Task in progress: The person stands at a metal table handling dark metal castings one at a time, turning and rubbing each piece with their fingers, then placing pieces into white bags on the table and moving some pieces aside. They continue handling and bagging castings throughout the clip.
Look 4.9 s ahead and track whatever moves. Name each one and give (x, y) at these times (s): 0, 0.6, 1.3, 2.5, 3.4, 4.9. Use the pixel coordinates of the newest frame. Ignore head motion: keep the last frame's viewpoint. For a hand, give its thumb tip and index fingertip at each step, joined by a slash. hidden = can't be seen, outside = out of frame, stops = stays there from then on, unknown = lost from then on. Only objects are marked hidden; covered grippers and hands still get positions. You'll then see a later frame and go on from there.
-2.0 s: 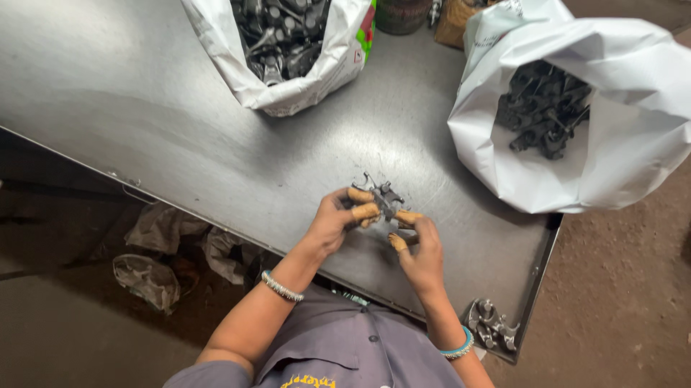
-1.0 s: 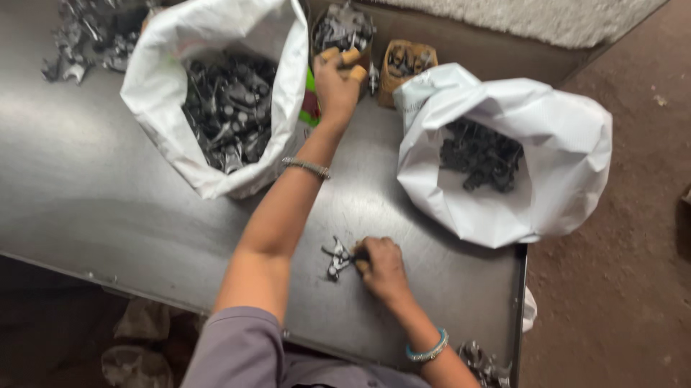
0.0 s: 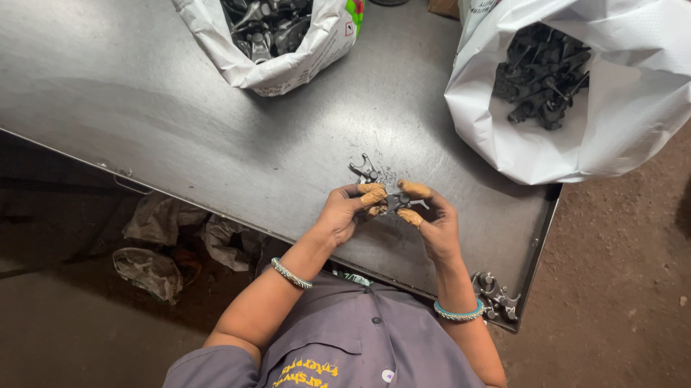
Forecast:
dark forked metal casting: (366, 170) (366, 170) (360, 188) (376, 194) (417, 208) hidden
dark forked metal casting: hidden hidden (234, 180) (234, 180) (352, 188) (366, 189)
dark forked metal casting: hidden hidden (161, 103) (161, 103) (161, 103) (140, 88)
left hand: (375, 193)/(379, 189) (374, 191)/(380, 198) (362, 209)/(358, 176) (345, 207)/(336, 176) (355, 208)/(362, 152) (216, 85)/(172, 29)
right hand: (403, 213)/(408, 186) (408, 207)/(405, 205) (371, 190)/(376, 174) (495, 169)/(485, 160) (431, 212)/(432, 184) (365, 192)/(369, 175)

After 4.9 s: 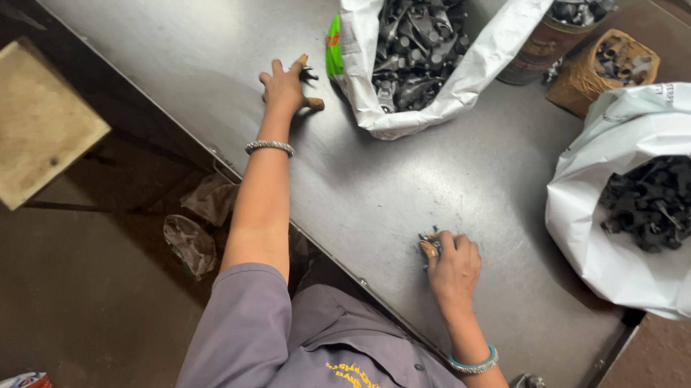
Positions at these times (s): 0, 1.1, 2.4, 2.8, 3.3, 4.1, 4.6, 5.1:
dark forked metal casting: (432, 246) (473, 277) (456, 240) (482, 263) (489, 282) hidden hidden hidden
dark forked metal casting: (306, 75) (452, 244) (430, 242) (433, 249) (423, 249) (444, 255) (455, 258) (455, 258)
dark forked metal casting: (270, 98) hidden (434, 264) (441, 270) (441, 270) (476, 281) (465, 288) (482, 306)
left hand: (325, 108)/(307, 53) (449, 265)/(470, 244) (429, 263)/(435, 231) (430, 262)/(433, 242) (421, 260)/(423, 240) (441, 269)/(446, 245) (453, 273)/(451, 268) (434, 247)/(436, 243)
right hand: (427, 247)/(438, 233) (488, 285)/(472, 267) (442, 246)/(462, 227) (470, 274)/(490, 249) (501, 281)/(495, 263) (482, 289)/(489, 273) (483, 283)/(466, 268) (480, 297)/(475, 285)

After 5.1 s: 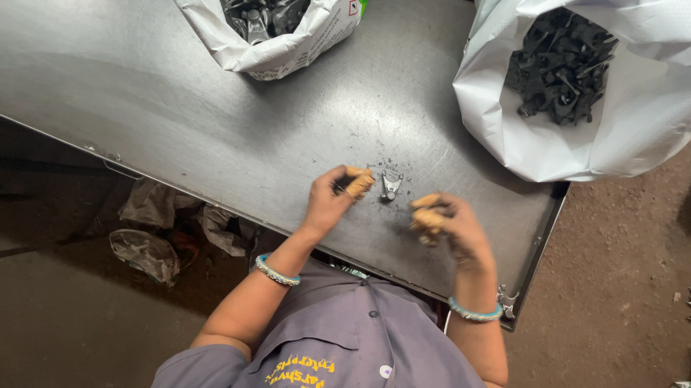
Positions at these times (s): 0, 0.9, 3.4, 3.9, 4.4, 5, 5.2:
dark forked metal casting: (390, 186) (391, 192) hidden hidden hidden (402, 207) (402, 206)
right hand: (422, 215)/(418, 205) (381, 199)/(390, 176) unknown

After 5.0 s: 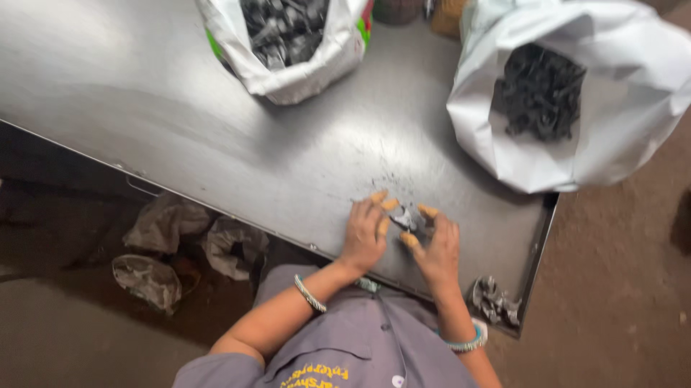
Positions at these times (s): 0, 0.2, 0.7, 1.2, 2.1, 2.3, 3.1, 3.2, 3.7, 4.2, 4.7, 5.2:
dark forked metal casting: hidden hidden hidden hidden (390, 156) (427, 178) (440, 212) (439, 212) (488, 201) hidden hidden hidden
dark forked metal casting: hidden hidden hidden hidden (391, 246) (391, 246) (391, 246) (391, 246) (410, 225) (423, 228) (420, 223) (406, 228)
dark forked metal casting: hidden hidden hidden hidden (162, 155) (155, 161) (374, 182) (374, 182) (374, 182) (378, 181) (402, 198) (402, 198)
left hand: (383, 222)/(387, 208) (376, 208)/(379, 197) (389, 215)/(393, 208) (389, 219)/(391, 221) (313, 181)/(300, 157) (212, 162)/(177, 144) (378, 245)/(369, 199) (386, 255)/(388, 212) (411, 231)/(404, 214) (384, 194)/(381, 175) (402, 227)/(406, 210) (389, 232)/(388, 221)
right hand: (403, 236)/(423, 211) (404, 236)/(420, 214) (413, 235)/(422, 219) (425, 225)/(411, 222) (452, 184)/(465, 159) (404, 191)/(428, 166) (458, 209)/(445, 197) (455, 211)/(442, 200) (481, 208)/(482, 192) (421, 227)/(430, 216) (442, 219)/(425, 214) (416, 232)/(416, 218)

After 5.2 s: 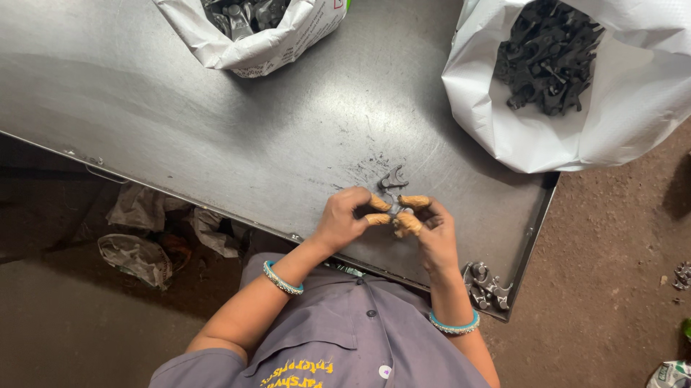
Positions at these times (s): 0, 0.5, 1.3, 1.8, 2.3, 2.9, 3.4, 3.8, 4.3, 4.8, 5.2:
dark forked metal casting: (392, 180) (392, 180) (402, 204) (396, 212) (389, 203) (415, 174) (392, 177) (372, 180) hidden hidden hidden
left hand: (378, 215)/(377, 204) (368, 205)/(356, 193) (366, 209)/(369, 173) (371, 212)/(371, 182) (374, 197)/(366, 175) (389, 213)/(386, 195) (401, 212)/(385, 217) (406, 222)/(398, 216) (403, 223)/(402, 203) (378, 212)/(385, 191) (195, 124)/(123, 78)
right hand: (406, 214)/(407, 199) (415, 213)/(419, 190) (405, 214)/(413, 186) (407, 214)/(407, 190) (406, 207)/(403, 202) (399, 171)/(402, 156) (412, 155)/(413, 142) (382, 181)/(372, 164) (329, 208)/(314, 195) (348, 221)/(333, 199) (324, 176)/(321, 139)

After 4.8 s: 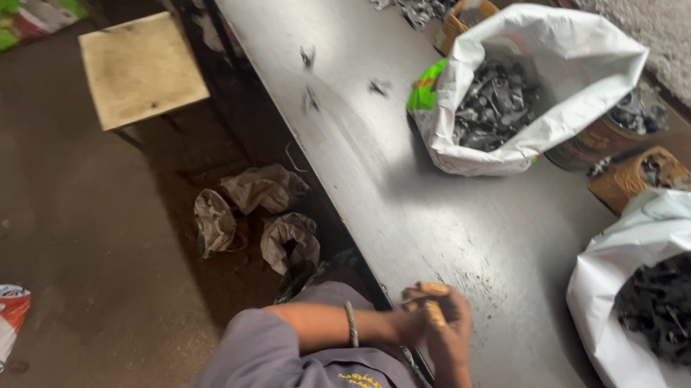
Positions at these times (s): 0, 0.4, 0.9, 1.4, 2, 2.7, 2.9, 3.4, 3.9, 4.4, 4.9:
dark forked metal casting: (379, 87) (379, 87) (443, 233) (491, 336) (486, 337) (483, 332) (487, 334) hidden hidden hidden hidden
dark forked metal casting: (308, 58) (308, 58) (379, 192) (431, 258) (469, 286) (469, 286) (469, 286) (461, 286) (460, 314) (461, 313) (474, 330)
dark forked metal casting: (311, 99) (311, 99) (311, 99) (426, 288) (460, 307) (460, 307) (460, 307) (465, 300) (483, 338) hidden hidden
left hand: (445, 325)/(461, 312) (364, 168)/(350, 118) (374, 230)/(376, 184) (407, 302)/(437, 257) (450, 326)/(467, 305) (441, 336)/(446, 326) (437, 341)/(441, 320) (434, 283)/(454, 271) (442, 312)/(452, 296) (442, 296)/(457, 282) (443, 299)/(460, 293)
right hand: (432, 309)/(427, 284) (427, 263)/(444, 236) (417, 250)/(436, 223) (448, 362)/(480, 344) (462, 355)/(476, 348) (471, 349)/(461, 338) (488, 355)/(489, 341) (449, 304)/(475, 292) (477, 346)/(492, 338) (508, 331)/(533, 316) (469, 340)/(491, 326)

